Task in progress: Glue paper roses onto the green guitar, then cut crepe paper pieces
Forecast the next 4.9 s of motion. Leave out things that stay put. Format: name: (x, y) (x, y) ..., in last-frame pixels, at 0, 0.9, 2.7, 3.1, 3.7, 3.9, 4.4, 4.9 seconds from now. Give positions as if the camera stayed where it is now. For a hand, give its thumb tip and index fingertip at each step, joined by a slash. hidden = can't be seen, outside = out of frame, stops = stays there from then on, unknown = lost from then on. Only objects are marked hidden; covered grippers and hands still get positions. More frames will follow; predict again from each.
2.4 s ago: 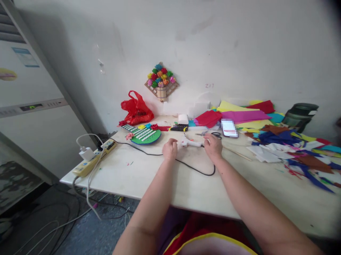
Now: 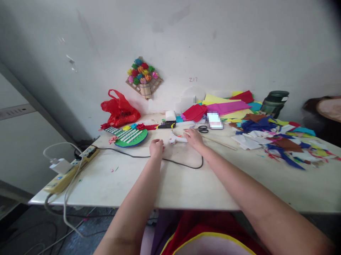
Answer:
black and yellow utility knife: (167, 125) (165, 125) hidden (154, 116) stops
white paper roll: (170, 115) (170, 115) (170, 115) (170, 115) (170, 115) (170, 115) (169, 115) (164, 113)
left hand: (162, 141)/(161, 140) (161, 133)/(162, 134) (158, 132)/(161, 134) stops
right hand: (185, 133)/(185, 132) (172, 127)/(171, 126) unknown

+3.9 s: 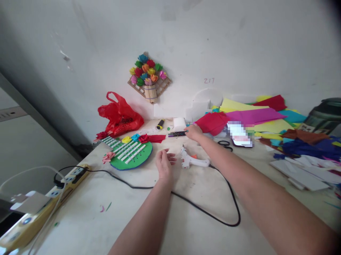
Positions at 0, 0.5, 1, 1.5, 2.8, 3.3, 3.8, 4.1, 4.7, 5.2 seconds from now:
white paper roll: (180, 123) (178, 123) (172, 121) (174, 122) stops
right hand: (186, 132)/(185, 131) (175, 127)/(183, 122) (180, 125)/(181, 120) (184, 128)/(181, 128) (192, 138)/(189, 134) (200, 131)/(196, 131) (205, 130)/(199, 130) (217, 134)/(216, 135) stops

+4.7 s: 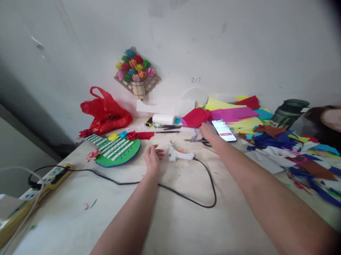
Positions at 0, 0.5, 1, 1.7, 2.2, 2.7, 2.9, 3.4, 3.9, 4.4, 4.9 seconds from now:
white hot glue gun: (180, 154) (180, 154) (180, 154) (159, 153) (155, 151) (160, 159) (160, 159) (153, 153) (150, 151) (150, 152) (147, 154)
right hand: (202, 129)/(201, 130) (201, 131)/(200, 131) (186, 152)/(192, 150) (159, 159)/(165, 156) (158, 154)/(163, 156) (178, 182)/(178, 182) (178, 180)/(175, 175) (156, 175)/(155, 179) (153, 191)/(150, 192) (191, 169)/(186, 170) (184, 168)/(178, 169)

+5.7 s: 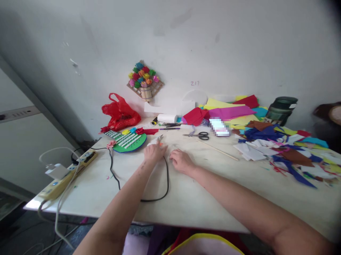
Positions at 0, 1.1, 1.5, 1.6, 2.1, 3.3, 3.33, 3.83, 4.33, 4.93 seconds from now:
black-handled scissors: (199, 135) (199, 135) (207, 136) (202, 133) stops
small red crepe paper piece: (151, 131) (151, 131) (151, 131) (151, 131) (151, 131) (152, 129) (152, 129) (164, 113) (176, 117) (179, 122)
left hand: (165, 146)/(158, 144) (186, 142)/(178, 138) (185, 146)/(182, 140) (183, 144)/(179, 140) (182, 143)/(178, 141) (152, 128)/(150, 131) (152, 128)/(150, 131) (162, 118)/(165, 120) (177, 131)/(181, 128) (183, 143)/(177, 136)
right hand: (175, 160)/(170, 161) (198, 139)/(197, 135) (206, 138)/(208, 138) (204, 139)/(205, 137) (202, 122)/(204, 122) (175, 136)/(174, 135) (175, 136)/(173, 135) (178, 130)/(177, 123) (190, 128)/(186, 124) (199, 119)/(206, 116)

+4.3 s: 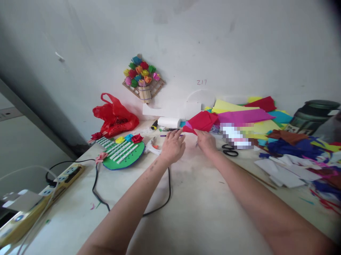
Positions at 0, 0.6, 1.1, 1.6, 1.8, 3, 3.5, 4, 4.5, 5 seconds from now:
small red crepe paper piece: (186, 130) (199, 140) stops
stack of red crepe paper: (201, 121) (201, 121) (202, 121) (212, 113) (205, 130) (190, 150) (189, 152) (192, 152) stops
magenta crepe paper pieces: (188, 125) (188, 125) (188, 125) (188, 125) (188, 125) (188, 125) (188, 125) (188, 125) (194, 125) (195, 116)
left hand: (184, 144)/(188, 138) (191, 158)/(183, 148) (192, 158)/(186, 150) (193, 157)/(187, 150) (183, 148)/(183, 145) (187, 150)/(185, 149) (187, 153)/(173, 147) (190, 156)/(183, 144) (189, 154)/(186, 147) (189, 154)/(186, 147)
right hand: (198, 137)/(193, 131) (209, 126)/(217, 123) (209, 121)/(211, 124) (224, 107)/(223, 106) (214, 119)/(211, 117) (203, 130)/(200, 132) (199, 131)/(196, 129) (200, 127)/(197, 122) (200, 123)/(199, 125) (201, 116)/(201, 118)

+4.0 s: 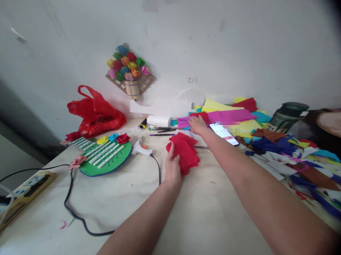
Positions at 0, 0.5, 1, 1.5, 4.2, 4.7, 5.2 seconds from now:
magenta crepe paper pieces: (184, 123) (185, 124) (187, 114) (185, 117) (180, 153) (181, 151) (185, 152)
turquoise crepe paper pieces: (175, 123) (175, 123) (175, 123) (175, 123) (189, 112) (188, 124) (185, 133)
right hand: (191, 126)/(187, 121) (191, 122)/(189, 124) (192, 115)/(191, 116) (193, 116)/(192, 118) (192, 113)/(191, 114) (186, 118)/(187, 121) (176, 140)/(175, 135)

